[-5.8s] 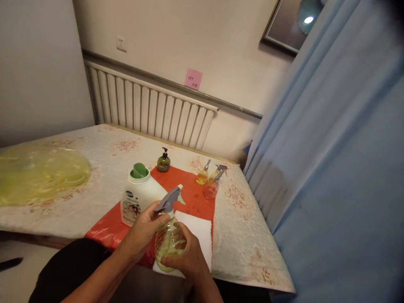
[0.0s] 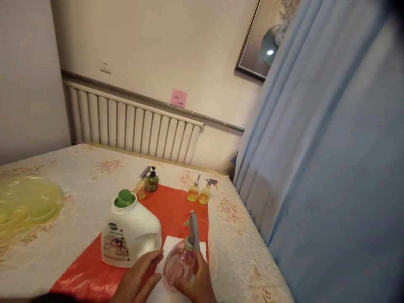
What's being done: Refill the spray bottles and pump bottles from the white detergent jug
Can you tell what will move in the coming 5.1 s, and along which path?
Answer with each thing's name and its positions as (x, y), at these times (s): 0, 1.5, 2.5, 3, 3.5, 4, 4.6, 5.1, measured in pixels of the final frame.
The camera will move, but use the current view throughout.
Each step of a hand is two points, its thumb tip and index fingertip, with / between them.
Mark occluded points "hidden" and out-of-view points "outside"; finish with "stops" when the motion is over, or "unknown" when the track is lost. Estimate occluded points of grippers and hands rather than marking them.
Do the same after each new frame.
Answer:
pink spray bottle: (180, 264) (171, 285) (169, 294) (169, 297) (168, 301) (175, 297) (173, 297) (172, 299)
grey trigger spray head with tube: (193, 231) (175, 259) (175, 262) (174, 263) (175, 260) stops
left hand: (158, 272)/(162, 255) (181, 279)/(178, 264) (178, 283)/(180, 268) (177, 288)/(179, 271) (180, 283)/(183, 272) (183, 279)/(184, 265) (182, 280)/(182, 267) (182, 281)/(186, 267)
right hand: (179, 278)/(183, 246) outside/(170, 265) outside/(172, 267) unknown

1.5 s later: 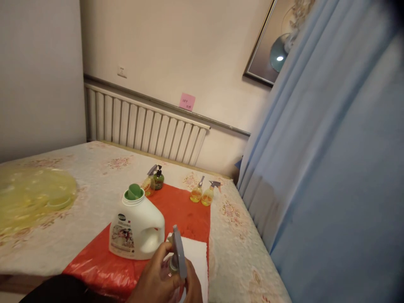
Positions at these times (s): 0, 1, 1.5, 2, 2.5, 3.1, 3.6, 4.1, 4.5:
pink spray bottle: (173, 276) (171, 284) (171, 285) (169, 289) (176, 286) (174, 286) stops
grey trigger spray head with tube: (178, 252) (178, 255) (177, 255) (178, 253) (181, 251) (180, 254) (181, 253) (176, 233) (177, 230)
left hand: (183, 270)/(181, 256) (180, 274)/(182, 260) (178, 278)/(181, 263) (182, 273)/(185, 263) (184, 270)/(186, 258) (184, 271)/(184, 259) (184, 272)/(188, 260) (182, 251)/(183, 248) (181, 250)/(179, 253)

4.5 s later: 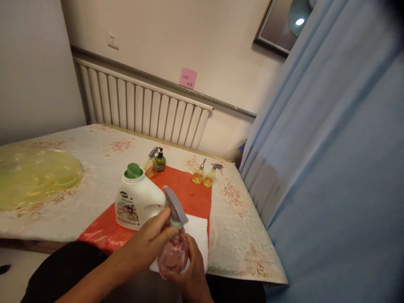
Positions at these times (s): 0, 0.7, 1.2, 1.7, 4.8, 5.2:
pink spray bottle: (174, 256) (181, 232) (168, 182) (157, 171) (143, 162) (138, 160)
grey trigger spray head with tube: (175, 207) (100, 217) (82, 246) (80, 242) hidden (82, 244)
left hand: (179, 224)/(177, 227) (114, 227)/(119, 219) (85, 255)/(96, 245) (77, 252)/(94, 236) unknown
right hand: (169, 270)/(180, 235) (178, 238)/(185, 216) (168, 188)/(169, 170) (167, 178)/(159, 161) (157, 163)/(143, 150) (148, 158)/(136, 149)

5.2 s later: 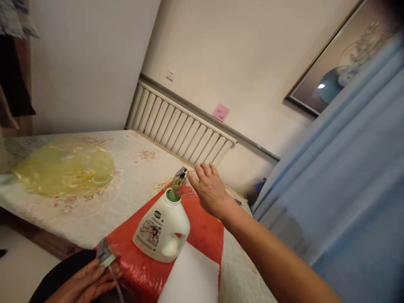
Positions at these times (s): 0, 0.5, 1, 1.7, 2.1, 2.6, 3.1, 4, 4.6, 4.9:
pink spray bottle: (189, 185) (187, 185) (186, 185) (199, 209) (202, 251) (204, 263) (204, 272) (202, 277) stops
grey trigger spray head with tube: (104, 253) (104, 256) (103, 257) (124, 227) (154, 204) (187, 223) (191, 235) (201, 233) (200, 235) (200, 238)
left hand: (104, 264)/(116, 249) (103, 265)/(113, 255) (100, 263)/(112, 258) (133, 238)/(140, 228) (166, 215)/(167, 200) (198, 237)/(195, 222) (202, 250)/(203, 240) (205, 251)/(205, 240) (207, 251)/(206, 237) (207, 252)/(206, 235)
right hand: (198, 186)/(190, 174) (194, 184)/(187, 173) (193, 183)/(186, 174) (201, 219)/(204, 196) (197, 251)/(208, 231) (198, 269)/(211, 241) (193, 274)/(208, 246) (193, 287)/(206, 248) (193, 291)/(205, 251) (191, 289)/(204, 251)

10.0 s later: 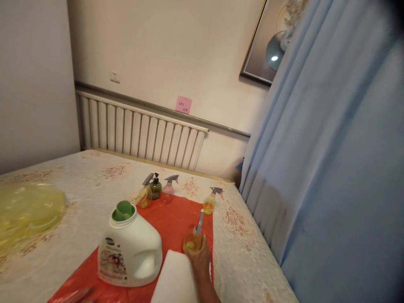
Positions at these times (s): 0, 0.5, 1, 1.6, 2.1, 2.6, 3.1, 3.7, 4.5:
yellow spray bottle: (193, 241) (195, 238) (187, 265) outside outside outside outside outside outside
right hand: (188, 245)/(200, 234) (190, 238)/(199, 227) (182, 277)/(190, 248) outside/(167, 291) outside/(175, 291) outside/(173, 286) outside/(171, 284) outside/(164, 293) outside/(167, 301)

